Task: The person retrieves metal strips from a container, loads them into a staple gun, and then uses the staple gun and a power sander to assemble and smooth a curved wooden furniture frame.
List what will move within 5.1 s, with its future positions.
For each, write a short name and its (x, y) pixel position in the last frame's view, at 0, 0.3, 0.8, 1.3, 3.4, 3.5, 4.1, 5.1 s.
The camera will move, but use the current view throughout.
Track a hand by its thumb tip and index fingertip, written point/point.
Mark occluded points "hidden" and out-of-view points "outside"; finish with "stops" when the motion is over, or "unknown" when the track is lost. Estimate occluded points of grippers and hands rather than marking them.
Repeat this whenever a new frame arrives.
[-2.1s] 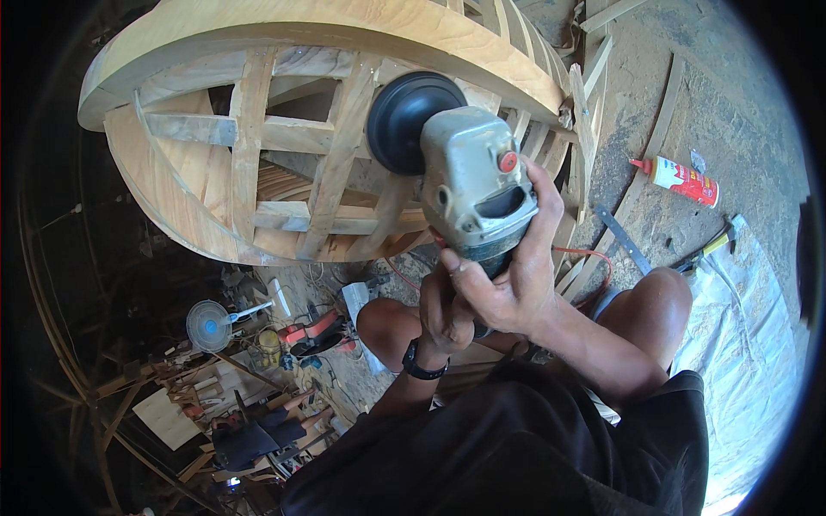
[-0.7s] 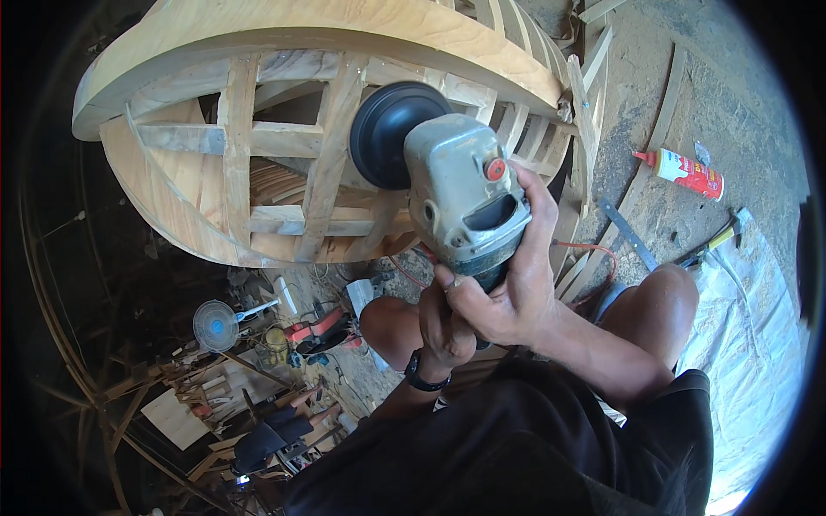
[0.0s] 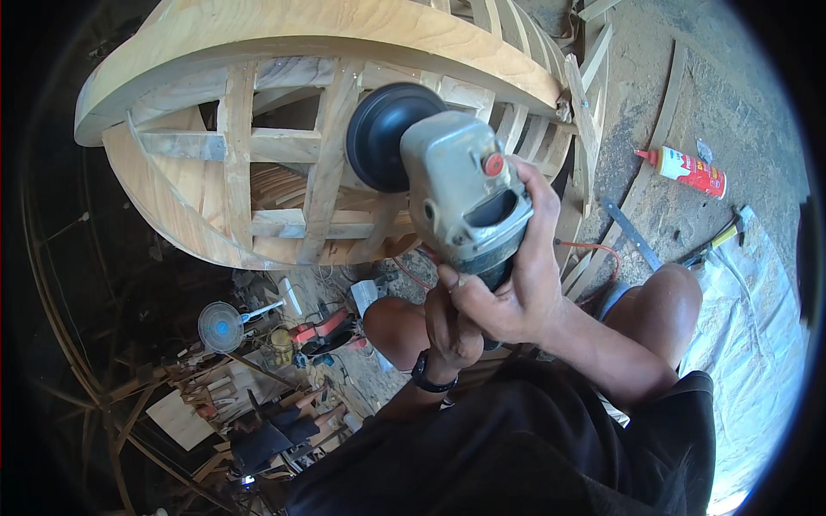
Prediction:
angle grinder with black sanding disc: (452, 193) (451, 216) (471, 187) (462, 182) (474, 218) (475, 221) (465, 230) (504, 206)
left hand: (479, 308)/(481, 263) (483, 316)/(483, 270) (496, 301)/(495, 256) (490, 297)/(489, 252) (209, 233)/(192, 206) (218, 227)/(200, 199) (235, 230)/(246, 185) (224, 210)/(211, 182)
right hand: (459, 275)/(519, 161) (459, 294)/(524, 185) (464, 259)/(529, 152) (458, 261)/(526, 146) (452, 253)/(534, 154) (452, 250)/(532, 162) (451, 250)/(493, 191) (491, 227)/(556, 169)

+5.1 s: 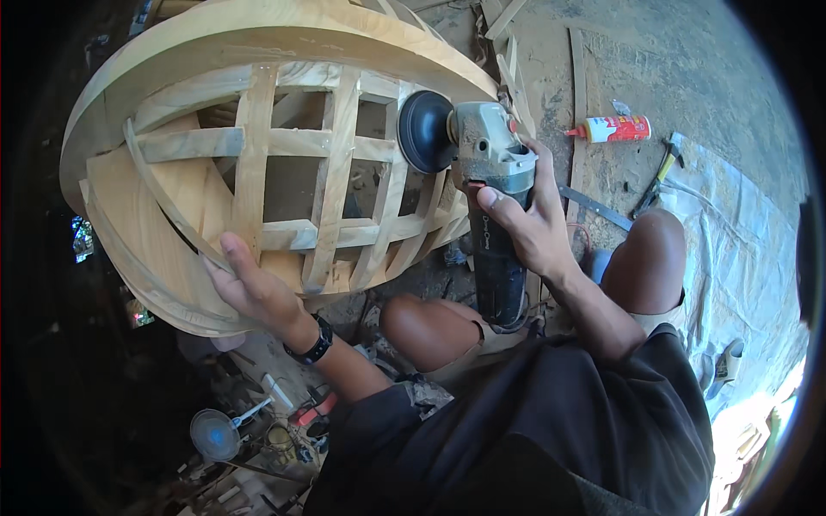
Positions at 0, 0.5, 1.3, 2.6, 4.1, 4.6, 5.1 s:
angle grinder with black sanding disc: (488, 178) (485, 167) (481, 157) (473, 176) (439, 166) (436, 168) (441, 163)
left hand: (222, 237)/(198, 225) (208, 262)/(202, 236) (206, 271)/(202, 244) (500, 263)/(482, 234) (488, 267)/(467, 231) (486, 271)/(464, 231) (488, 265)/(467, 224)
right hand: (487, 190)/(515, 141) (488, 200)/(516, 137) (488, 202)/(512, 128) (485, 219)/(510, 143) (474, 224)/(487, 128) (478, 224)/(484, 127) (484, 219)/(484, 121)

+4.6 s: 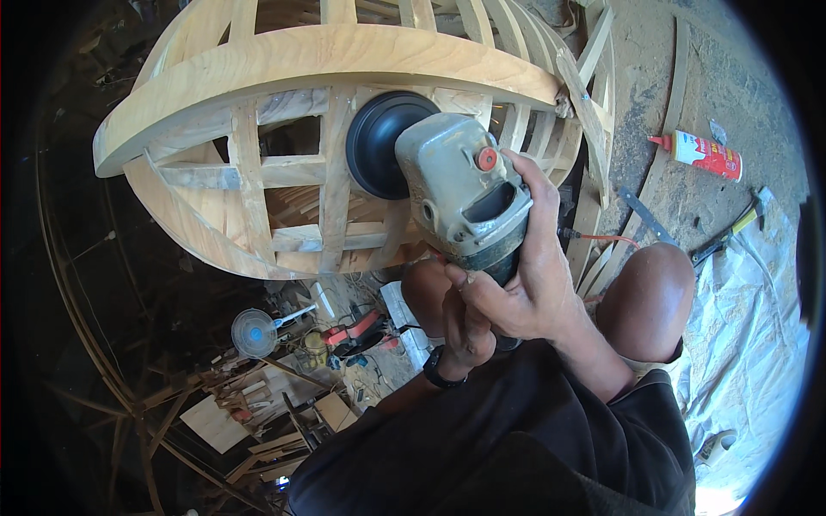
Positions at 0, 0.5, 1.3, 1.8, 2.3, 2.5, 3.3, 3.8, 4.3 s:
angle grinder with black sanding disc: (452, 188) (459, 182) (457, 212) (466, 231) (485, 212) (464, 239) (487, 198) (493, 179) (492, 175)
left hand: (474, 306)/(482, 245) (478, 301)/(487, 238) (474, 300)/(484, 233) (476, 295)/(492, 224) (502, 308)/(499, 230) (478, 305)/(504, 246) (496, 266)/(520, 224) (503, 251)/(533, 217) (506, 245)/(534, 207)
right hand: (465, 275)/(514, 154) (471, 273)/(515, 147) (481, 286)/(517, 169) (481, 296)/(519, 196) (485, 275)/(536, 184) (470, 305)/(513, 213) (486, 271)/(533, 165) (494, 256)/(541, 148) (495, 256)/(539, 144)

